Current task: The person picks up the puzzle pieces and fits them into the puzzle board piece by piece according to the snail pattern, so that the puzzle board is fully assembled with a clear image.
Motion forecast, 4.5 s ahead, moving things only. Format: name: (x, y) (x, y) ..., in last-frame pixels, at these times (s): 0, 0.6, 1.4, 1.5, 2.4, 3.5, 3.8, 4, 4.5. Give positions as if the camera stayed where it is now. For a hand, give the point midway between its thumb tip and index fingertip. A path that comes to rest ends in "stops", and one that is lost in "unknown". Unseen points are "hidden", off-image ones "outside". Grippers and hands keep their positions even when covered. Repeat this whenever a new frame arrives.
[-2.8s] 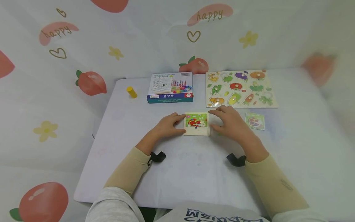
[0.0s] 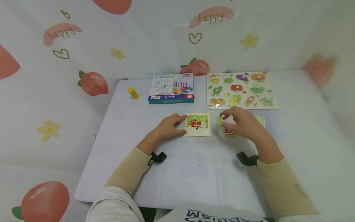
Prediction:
green corner puzzle piece with red patch: (221, 120) (206, 116) (190, 123) (189, 124) (189, 129) stops
right hand: (220, 121) (207, 117) (188, 125) (187, 126) (188, 130) (189, 130) (192, 129) (196, 128) (210, 126)

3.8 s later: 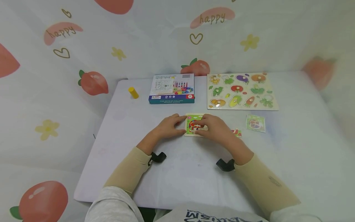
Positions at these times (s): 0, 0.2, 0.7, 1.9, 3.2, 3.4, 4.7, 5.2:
red and purple snail shell puzzle piece: hidden hidden hidden (230, 132) (229, 122) (227, 120) (198, 122) (196, 129)
right hand: (192, 129) (197, 129) (211, 126) (231, 134) (231, 126) (229, 124) (200, 123) (197, 130)

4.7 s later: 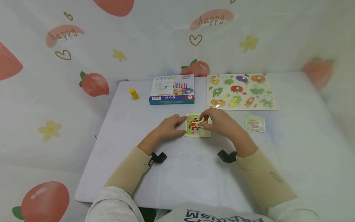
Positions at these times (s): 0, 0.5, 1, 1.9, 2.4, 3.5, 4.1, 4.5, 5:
red and purple snail shell puzzle piece: (198, 123) (195, 129) (196, 131) stops
right hand: (200, 123) (197, 130) (198, 132) (198, 136) (201, 131) (226, 125) (238, 131) (240, 135) (240, 136)

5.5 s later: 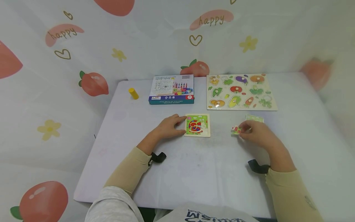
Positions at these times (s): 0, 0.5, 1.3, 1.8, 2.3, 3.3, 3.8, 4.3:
green corner puzzle piece with red and cream pattern: (236, 130) (229, 123) (210, 125) (205, 129) stops
right hand: (239, 134) (232, 127) (212, 126) (206, 130) stops

